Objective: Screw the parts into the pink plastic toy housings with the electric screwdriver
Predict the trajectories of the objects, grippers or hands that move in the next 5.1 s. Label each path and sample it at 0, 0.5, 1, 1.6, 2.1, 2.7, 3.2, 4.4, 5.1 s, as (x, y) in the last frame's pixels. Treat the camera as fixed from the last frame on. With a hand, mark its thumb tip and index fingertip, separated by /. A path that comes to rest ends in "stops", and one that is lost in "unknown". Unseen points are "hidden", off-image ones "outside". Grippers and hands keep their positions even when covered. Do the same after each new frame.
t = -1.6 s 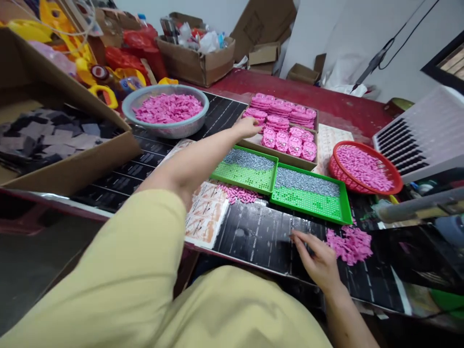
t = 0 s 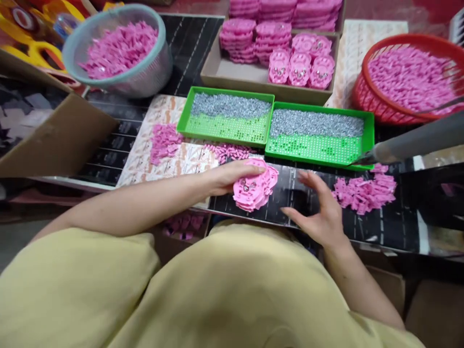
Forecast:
pink toy housing: (254, 186) (264, 195) (273, 192) (291, 189) (307, 188) (293, 191) (306, 185) (304, 188) (308, 193)
pink toy housing: hidden hidden hidden hidden hidden hidden (229, 180) (213, 185) hidden
pink toy housing: hidden hidden hidden (263, 195) (265, 200) (257, 190) (243, 194) (236, 193) (241, 193)
pink toy housing: hidden hidden hidden hidden (292, 192) (286, 190) (277, 193) (267, 194) (270, 194)
left hand: (269, 171)/(267, 174) (272, 182)/(272, 178) (246, 197)/(255, 174) (255, 193)/(273, 178) (255, 189)/(270, 189) (249, 196)/(246, 182) (232, 191)/(230, 159) (233, 211)/(244, 192) (243, 209)/(250, 185)
right hand: (284, 207)/(306, 173) (257, 205)/(266, 175) (263, 204)/(275, 175) (289, 201)/(293, 173) (297, 199)/(309, 171) (283, 202)/(295, 177) (298, 196)/(307, 173) (269, 202)/(258, 179) (293, 204)/(308, 177)

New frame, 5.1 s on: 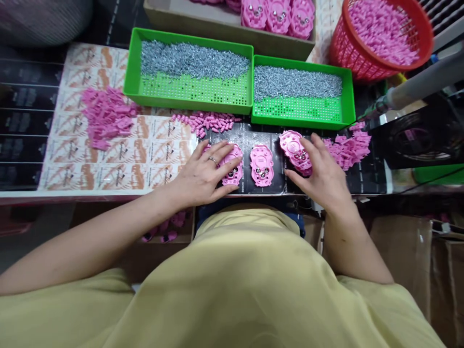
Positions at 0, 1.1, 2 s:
pink toy housing: (300, 158) (288, 155) (307, 161)
pink toy housing: (232, 166) (224, 155) (224, 155)
pink toy housing: (291, 145) (266, 163) (259, 155)
left hand: (235, 187)/(238, 159) (259, 182)/(272, 160) (268, 194)/(282, 173)
right hand: (286, 172)/(299, 141) (286, 172)/(288, 156) (316, 171)/(318, 158)

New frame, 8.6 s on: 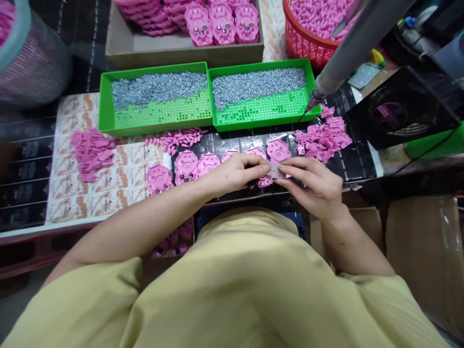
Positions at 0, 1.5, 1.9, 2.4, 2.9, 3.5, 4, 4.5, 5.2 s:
small gray plate: (276, 170) (269, 169) (272, 175) hidden hidden (288, 163) stops
small dark plate: hidden hidden hidden hidden (246, 178) (234, 176) (222, 179) (210, 181) hidden
small gray plate: hidden hidden hidden hidden hidden (178, 189) (168, 186) (159, 184) (180, 186)
left hand: (275, 168)/(265, 178) (267, 168)/(257, 177) (265, 174)/(260, 183) (255, 165)/(253, 172) (245, 194)/(255, 154) (196, 178)/(201, 159) (204, 188)/(212, 153) (154, 159)/(173, 152) (175, 167)/(191, 158)
right hand: (284, 181)/(282, 167) (273, 171)/(274, 182) (275, 172)/(281, 184) (272, 177)/(268, 169) (258, 187)/(246, 177) (238, 182)/(237, 177) (215, 191)/(206, 189) (214, 188)/(211, 185) (180, 185)/(183, 177)

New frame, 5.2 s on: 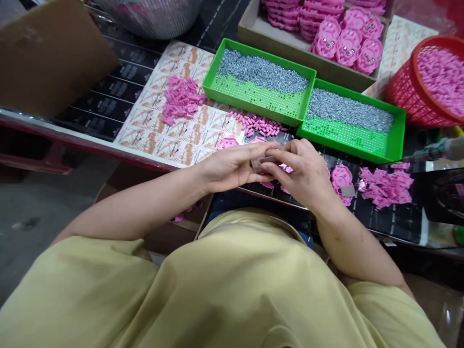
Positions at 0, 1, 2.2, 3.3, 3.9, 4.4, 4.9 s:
small gray plate: (267, 160) (251, 161) stops
small gray plate: (256, 164) (231, 161) (233, 184) (228, 159) stops
gray electric screwdriver: (450, 149) (450, 149) (450, 149) (450, 149) outside outside outside
left hand: (267, 147)/(282, 145) (254, 163)/(244, 162) (242, 195)/(244, 153) (333, 192)/(337, 183) (349, 195)/(339, 183) (344, 196)/(337, 184) (344, 183)/(339, 178)
right hand: (262, 164)/(263, 158) (260, 171)/(257, 164) (244, 190)/(241, 184) outside outside outside unknown

